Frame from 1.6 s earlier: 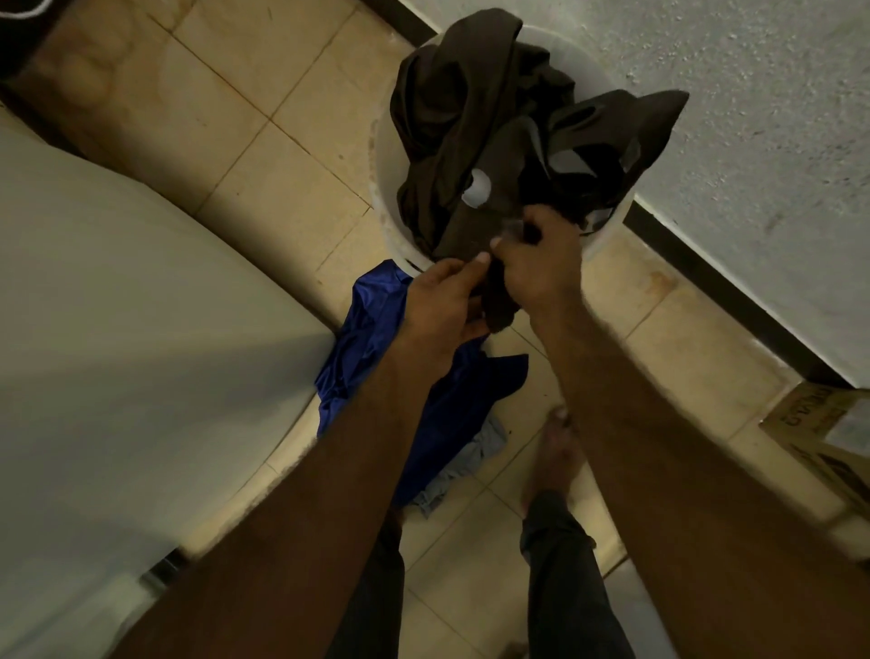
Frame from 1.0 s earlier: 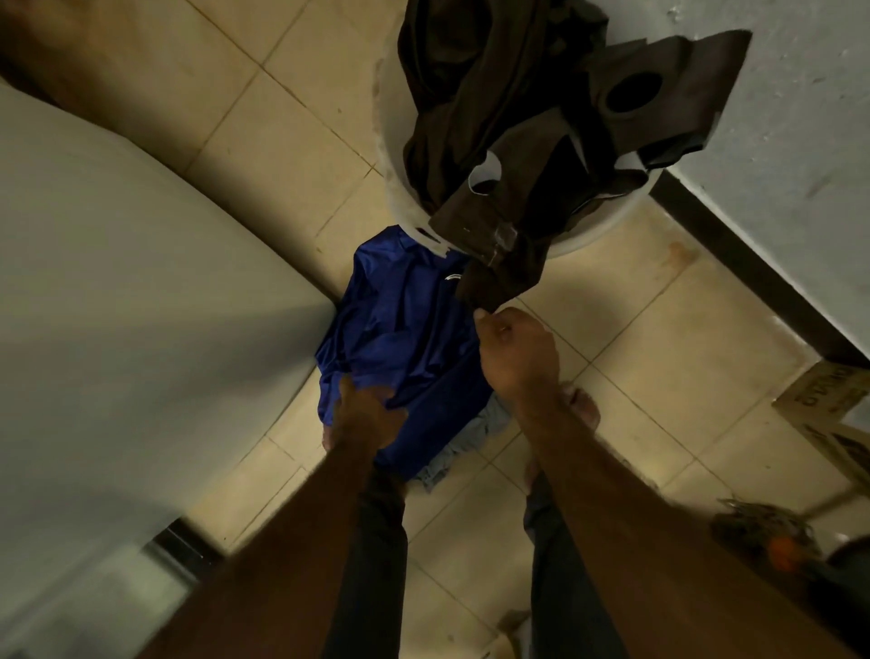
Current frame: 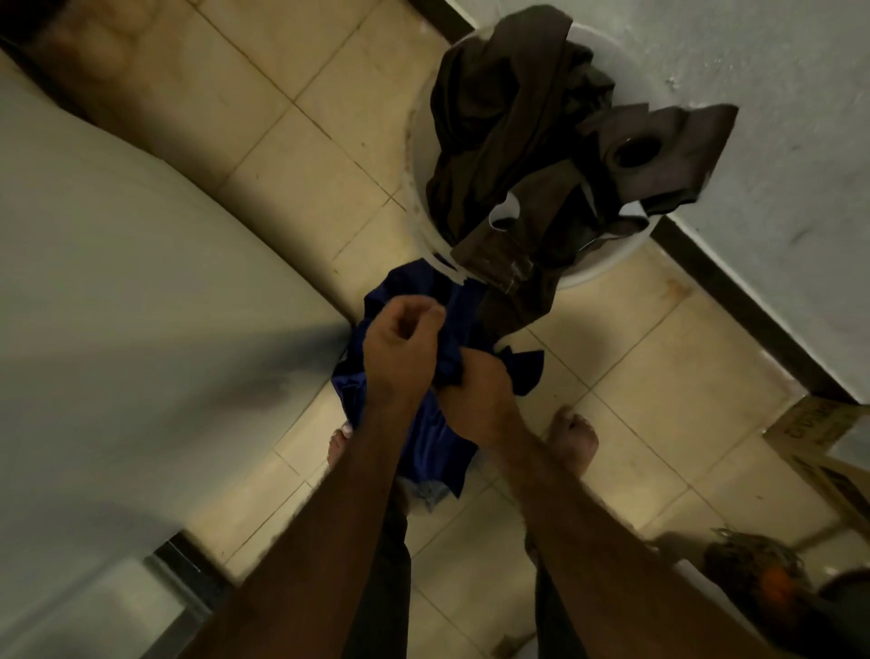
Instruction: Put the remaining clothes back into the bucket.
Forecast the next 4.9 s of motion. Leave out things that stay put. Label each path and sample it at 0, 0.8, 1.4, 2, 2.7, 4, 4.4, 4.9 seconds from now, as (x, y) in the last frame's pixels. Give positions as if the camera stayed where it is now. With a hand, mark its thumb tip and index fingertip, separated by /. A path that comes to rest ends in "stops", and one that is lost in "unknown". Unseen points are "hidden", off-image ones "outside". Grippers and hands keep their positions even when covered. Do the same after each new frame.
blue satin curtain: (442, 364) (553, 234) (560, 238) (579, 213) (567, 199) (529, 200) (534, 169) (529, 162)
left hand: (439, 303)/(449, 308) (565, 158)/(554, 183) (585, 232)/(587, 221) (587, 159)/(563, 182) (596, 227)/(580, 209) (564, 258)/(558, 260) (539, 188)/(532, 216) (529, 153)/(494, 208)
right hand: (439, 367)/(447, 379) (519, 252)/(511, 243) (564, 134)/(567, 153) (515, 296)/(607, 226) (643, 103)/(611, 167) (537, 142)/(548, 167) (554, 237)/(580, 216) (587, 230)/(593, 219)

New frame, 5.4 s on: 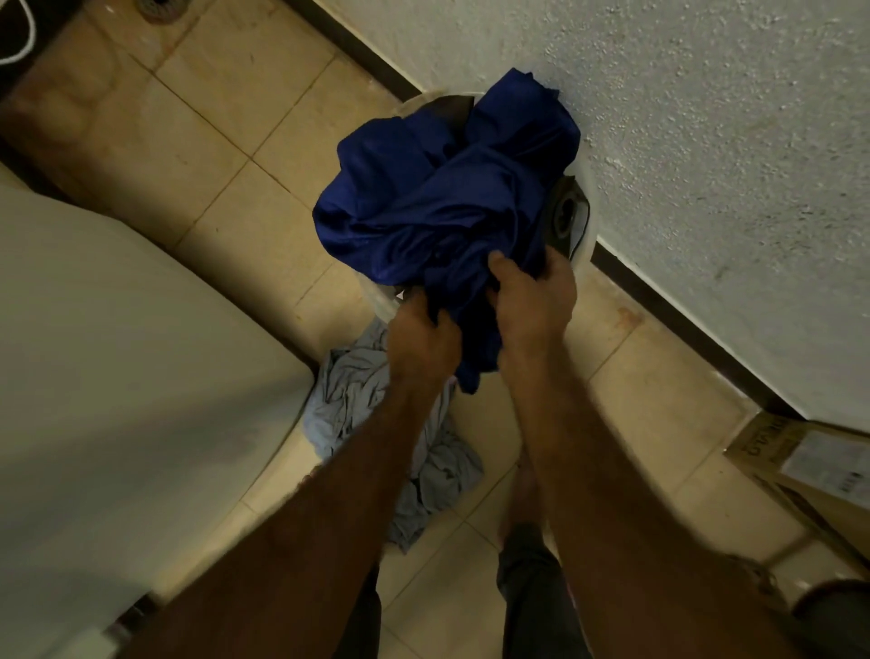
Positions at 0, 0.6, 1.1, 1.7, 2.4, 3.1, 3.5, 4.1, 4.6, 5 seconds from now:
blue satin curtain: (455, 211) (468, 206) (457, 186) (472, 216) (463, 225) (534, 207) stops
light gray garment: (421, 455) (421, 455) (421, 455) (421, 455) (421, 455) (421, 455) (382, 396) (352, 409) (336, 410) (376, 374)
left hand: (442, 303)/(443, 304) (470, 269)/(473, 268) (437, 236)/(413, 214) (453, 309)/(438, 315) (448, 272)/(441, 280) (432, 357)/(438, 356) (396, 434)/(375, 404) (392, 414)/(395, 401) (409, 348)/(420, 364) (429, 285)/(432, 311)
right hand: (497, 260)/(532, 245) (475, 338)/(538, 293) (485, 222)/(505, 187) (462, 293)/(471, 276) (478, 274)/(486, 271) (434, 361)/(432, 369) (406, 420)/(410, 414) (390, 444)/(419, 394) (406, 312)/(418, 327) (421, 265)/(428, 287)

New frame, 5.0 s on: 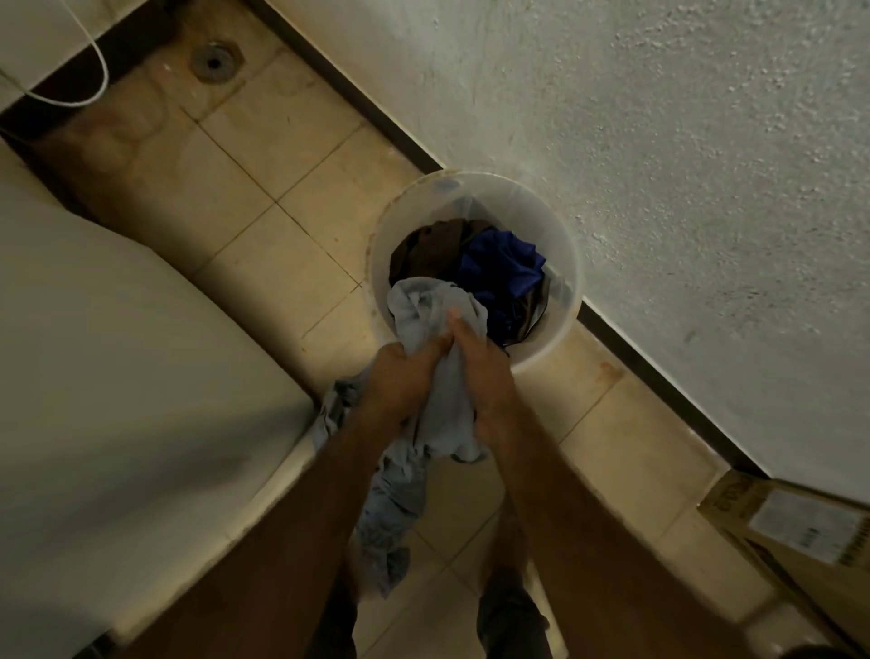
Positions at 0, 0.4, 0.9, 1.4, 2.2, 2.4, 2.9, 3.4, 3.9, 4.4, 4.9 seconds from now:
light gray garment: (438, 387) (461, 364) (453, 368) (473, 353) (474, 340) (472, 337) (467, 343) (465, 343) (487, 347) (494, 368) (483, 363)
left hand: (447, 328)/(446, 350) (466, 315)/(469, 334) (469, 285)/(455, 304) (489, 365)/(496, 354) (458, 331)/(437, 326) (443, 333)/(438, 346) (440, 366)/(447, 364) (451, 354)/(452, 361) (466, 359)/(478, 354) (449, 415)/(436, 380) (424, 385)/(431, 388)
right hand: (445, 311)/(442, 329) (465, 310)/(475, 322) (450, 331)/(451, 332) (477, 298)/(489, 313) (505, 390)/(505, 412) (505, 385)/(504, 402) (464, 391)/(480, 374) (486, 379)/(491, 368) (471, 384)/(471, 388) (558, 369)/(537, 359) (456, 386)/(484, 378)

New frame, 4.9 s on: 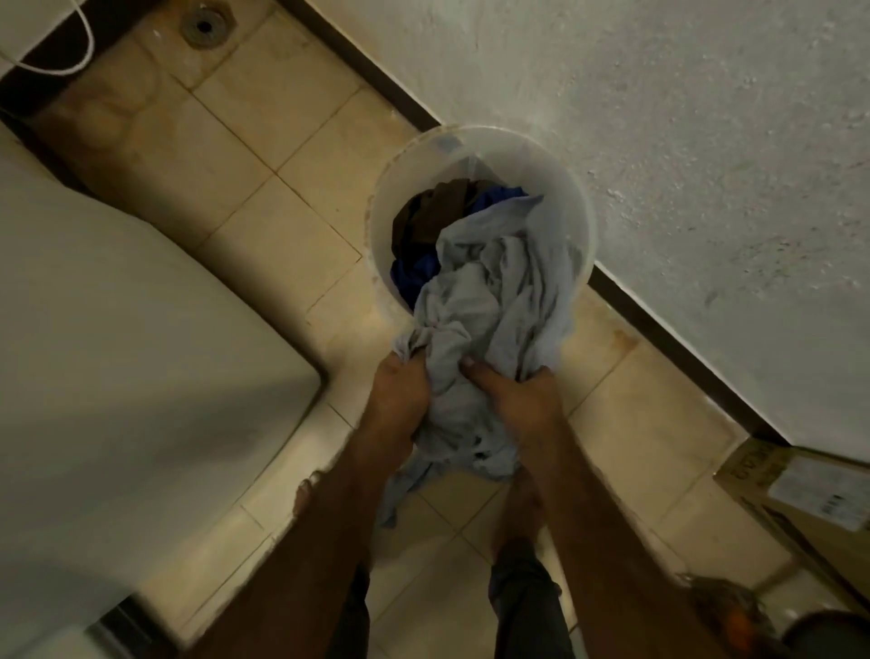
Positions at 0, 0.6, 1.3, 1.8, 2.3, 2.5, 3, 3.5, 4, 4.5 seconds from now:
light gray garment: (487, 326) (460, 321) (476, 318) (507, 308) (498, 294) (494, 295) (484, 325) (458, 310) (466, 304) (494, 289)
left hand: (425, 350)/(433, 355) (454, 362)/(459, 382) (479, 363)/(480, 361) (503, 315)/(498, 305) (529, 287)/(497, 273) (548, 327)/(516, 296) (475, 348)/(477, 313) (460, 322)/(464, 293) (478, 309)/(483, 287) (506, 247)/(509, 222)
right hand: (457, 349)/(488, 343) (487, 256)/(473, 266) (547, 263)/(530, 285) (497, 420)/(576, 380) (480, 410)/(494, 413) (477, 385)/(482, 395) (545, 303)/(560, 316) (462, 287)/(478, 286) (506, 241)/(493, 255) (492, 374)/(513, 368)

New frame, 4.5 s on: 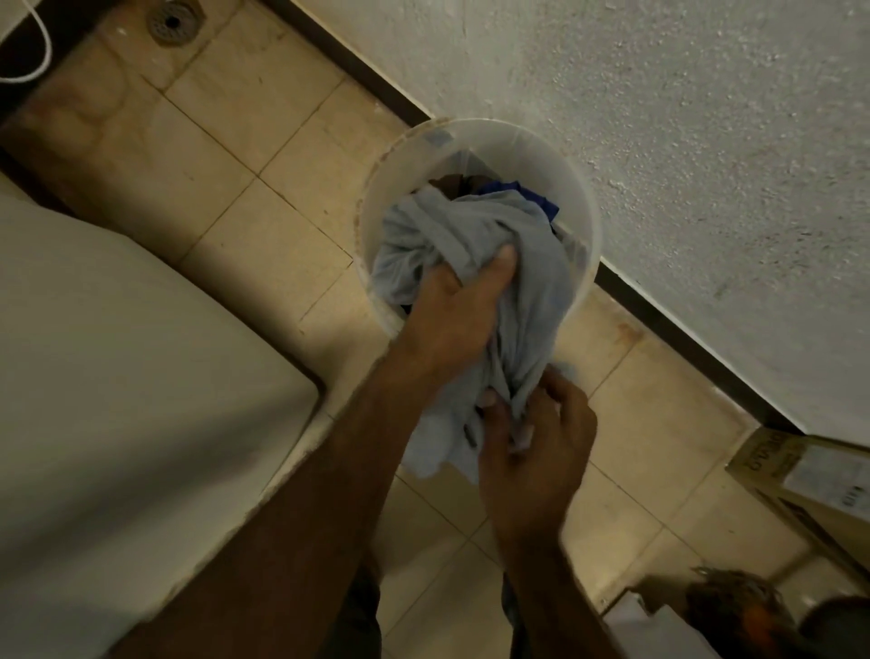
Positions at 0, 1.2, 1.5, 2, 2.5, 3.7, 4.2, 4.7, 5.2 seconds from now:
light gray garment: (496, 299) (490, 341) (484, 351) (492, 330) (471, 303) (492, 269) (472, 255) (476, 241) (480, 237)
left hand: (508, 253)/(509, 225) (458, 422)/(467, 436) (515, 440)/(496, 389) (471, 267)/(458, 268) (512, 359)/(470, 331) (480, 268)/(484, 279) (451, 301)/(452, 286) (479, 323)/(465, 272) (471, 340)/(464, 330)
right hand: (498, 391)/(520, 380) (587, 403)/(571, 421) (553, 369)/(528, 364) (503, 413)/(506, 379) (483, 304)/(488, 297) (531, 285)/(563, 288) (470, 285)/(498, 254) (476, 283)/(497, 271) (485, 299)/(499, 287)

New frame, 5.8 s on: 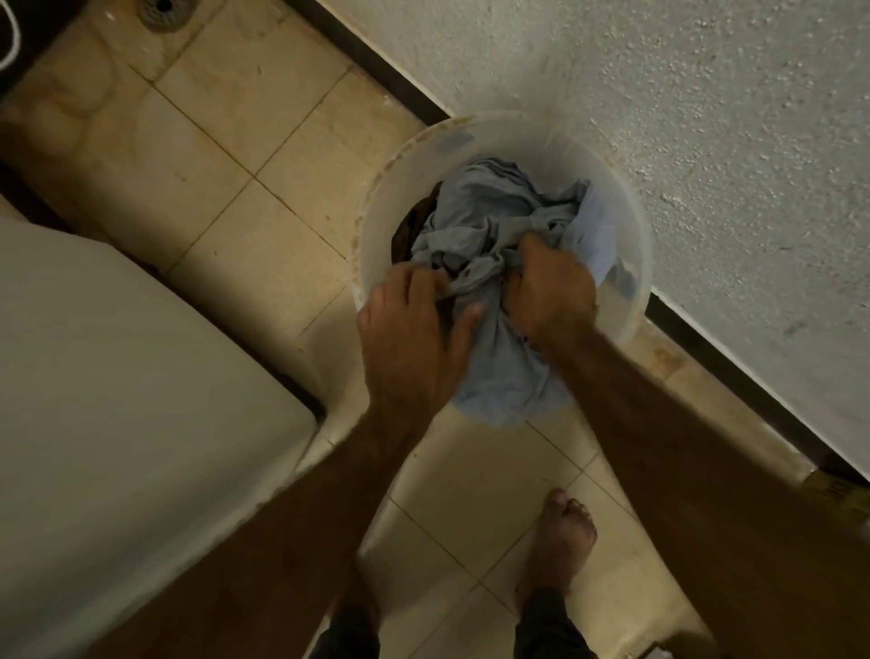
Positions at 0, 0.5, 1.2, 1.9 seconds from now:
light gray garment: (496, 265) (497, 263) (496, 246) (488, 250)
left hand: (488, 322)/(449, 303) (469, 302)/(469, 312) (484, 341)/(467, 264) (469, 336)/(458, 272)
right hand: (513, 258)/(524, 256) (532, 285)/(545, 268) (460, 300)/(482, 244) (454, 306)/(474, 251)

